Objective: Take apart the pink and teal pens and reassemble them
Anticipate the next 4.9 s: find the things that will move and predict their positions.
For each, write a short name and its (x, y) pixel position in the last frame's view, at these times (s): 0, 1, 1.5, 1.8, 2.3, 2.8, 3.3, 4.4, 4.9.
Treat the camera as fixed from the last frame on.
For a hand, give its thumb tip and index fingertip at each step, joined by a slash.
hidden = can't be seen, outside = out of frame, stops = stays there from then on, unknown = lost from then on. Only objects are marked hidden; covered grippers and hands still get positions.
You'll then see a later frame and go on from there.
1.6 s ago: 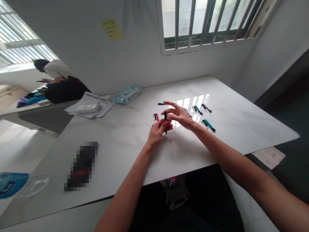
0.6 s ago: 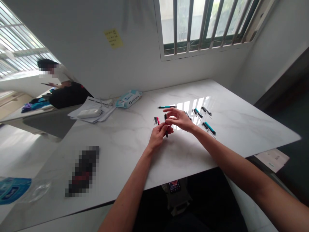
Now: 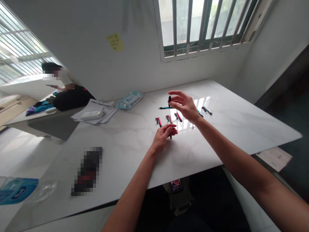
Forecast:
pink pen barrel: (170, 133) (169, 132) (171, 131) (162, 128) (162, 128) (181, 129) (186, 129) (185, 130) (197, 125)
black pen grip: (170, 101) hidden hidden hidden (195, 128) stops
thin ink refill: (170, 119) (169, 120) (176, 119) (176, 131) (197, 126) (200, 131) (200, 132) hidden (201, 134)
left hand: (173, 126)/(176, 127) (172, 125)/(175, 125) (175, 127)/(177, 128) (172, 125)/(171, 124) (171, 126)/(169, 126) (185, 131)/(186, 131) (190, 131)/(189, 131) (184, 129)/(181, 128) (192, 136)/(188, 135)
right hand: (170, 104)/(168, 95) (192, 126)/(190, 122) (177, 117)/(177, 118) (174, 128)/(173, 127) (197, 128)/(196, 128) (202, 133)/(200, 130) (202, 137)/(199, 135) (190, 132)/(192, 130) (201, 123)/(202, 121)

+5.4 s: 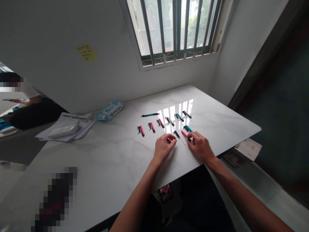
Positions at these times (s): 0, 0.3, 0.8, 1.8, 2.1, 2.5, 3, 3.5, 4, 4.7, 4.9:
teal pen barrel: (150, 115) (150, 115) (150, 115) (143, 114) (140, 136) hidden hidden hidden hidden hidden hidden
black pen grip: (156, 114) (156, 114) (156, 114) (148, 111) (144, 133) (144, 136) (144, 134) (143, 133) (143, 134) (145, 130) (142, 130)
small silver pen tip: hidden hidden hidden (151, 108) (146, 130) (144, 134) (144, 133) (143, 132) (143, 128) (192, 120) (192, 121)
left hand: (176, 140)/(176, 141) (178, 139)/(179, 139) (179, 138)/(180, 136) (145, 116)/(147, 114) (142, 136)/(143, 132) (145, 137)/(146, 135) (144, 136)/(147, 137) (143, 136)/(145, 134) (144, 134)/(146, 136) (144, 135)/(145, 131) (143, 135)/(145, 134)
right hand: (189, 140)/(187, 140) (187, 141)/(185, 140) (185, 140)/(181, 138) (189, 138)/(185, 138) (171, 137)/(172, 137) (141, 128)/(154, 135) (145, 130)/(151, 135) (143, 131)/(144, 133) (145, 128)/(146, 123) (195, 123)/(191, 118) (190, 122)/(188, 117)

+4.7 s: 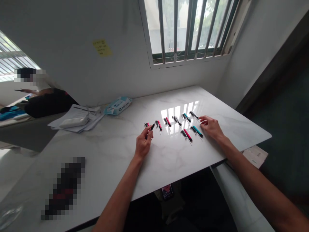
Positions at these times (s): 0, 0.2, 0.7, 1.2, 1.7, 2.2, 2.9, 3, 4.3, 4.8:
black pen grip: (153, 126) (150, 126) (151, 126) (153, 125) (154, 126) (153, 126) (153, 127) (153, 127) (209, 123) (207, 125)
left hand: (152, 131)/(153, 127) (151, 131)/(152, 131) (153, 132)/(154, 134) (156, 131)/(157, 132) (157, 133)/(155, 131) stops
right hand: (202, 124)/(198, 119) (198, 122)/(196, 118) (145, 127)/(158, 132) (149, 130)/(153, 128) (151, 129)/(151, 120) (152, 131)/(150, 122) (154, 129)/(150, 121) (153, 129)/(150, 121) (206, 125)/(205, 121) (203, 124)/(203, 122)

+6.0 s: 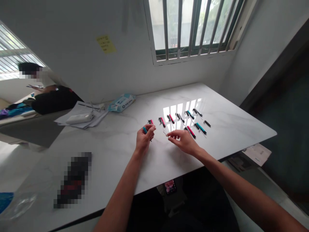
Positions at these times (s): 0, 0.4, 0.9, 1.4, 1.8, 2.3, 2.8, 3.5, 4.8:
teal pen barrel: (146, 132) (149, 131) (157, 130) (177, 123) (172, 123) (175, 126) (177, 127) (175, 129) (198, 115)
thin ink refill: (167, 135) (215, 118) (213, 124) (215, 127) (213, 126) (214, 127) stops
left hand: (156, 127)/(155, 128) (159, 129)/(157, 129) (166, 128)/(163, 130) (187, 122)/(183, 125) (183, 123)/(179, 125) (185, 125)/(182, 128) (187, 128)/(185, 130) (179, 121)/(181, 120) (191, 129)/(188, 127)
right hand: (169, 137)/(167, 136) (215, 121)/(215, 120) (214, 123)/(210, 122) (212, 126)/(211, 121) (214, 127)/(212, 124) (209, 126)/(208, 120) (185, 131)/(180, 125) (207, 125)/(202, 121) (203, 113)/(201, 111)

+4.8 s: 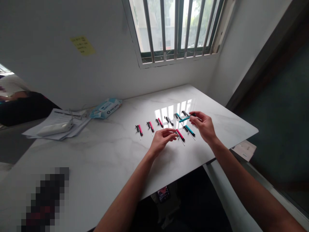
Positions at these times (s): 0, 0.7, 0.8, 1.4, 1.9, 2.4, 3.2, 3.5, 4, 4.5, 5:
teal pen barrel: (185, 119) (202, 124) (202, 124) (204, 126) (202, 125) (202, 127) (201, 130) stops
black pen grip: (138, 129) (138, 129) (138, 129) (138, 129) (138, 129) (138, 129) (138, 129) (139, 131) (129, 135) (118, 133) (118, 133)
left hand: (178, 134)/(177, 132) (182, 135)/(181, 135) (187, 134)/(188, 135) (197, 128)/(200, 126) (180, 127)/(178, 127) (122, 129)/(122, 136) (125, 131)/(126, 138) (126, 131)/(126, 138) (128, 127)/(130, 129) (122, 129)/(124, 128) (123, 129)/(124, 128)
right hand: (190, 117)/(189, 114) (206, 127)/(203, 126) (206, 127)/(203, 127) (205, 127)/(203, 127) (205, 128)/(203, 128) (189, 129)/(185, 124) (140, 135)/(133, 124) (140, 134)/(133, 124) (131, 136)/(122, 129) (135, 126)/(134, 125) (136, 126)/(134, 127)

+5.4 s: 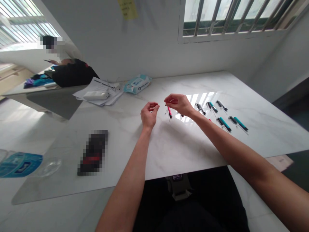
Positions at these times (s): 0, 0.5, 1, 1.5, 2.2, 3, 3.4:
pink pen barrel: (170, 112) (170, 112) (170, 112) (170, 112) (170, 112) (168, 110) (163, 109)
black pen grip: (152, 108) (163, 110) (166, 111) (166, 112) (166, 111) (154, 104) (157, 105)
small silver pen tip: (166, 104) (170, 106) (169, 110) (169, 111) (169, 110) (152, 101) (156, 102)
left hand: (159, 105)/(158, 105) (170, 111)/(164, 109) (172, 113)/(167, 111) (173, 113)/(168, 111) (172, 112)/(167, 110) (159, 105)/(156, 104) (163, 107)/(159, 106)
right hand: (166, 104)/(164, 102) (171, 110)/(171, 106) (170, 111)/(168, 108) (170, 112)/(169, 112) (169, 108)/(172, 116) (169, 117)/(162, 102) (162, 118)/(155, 103)

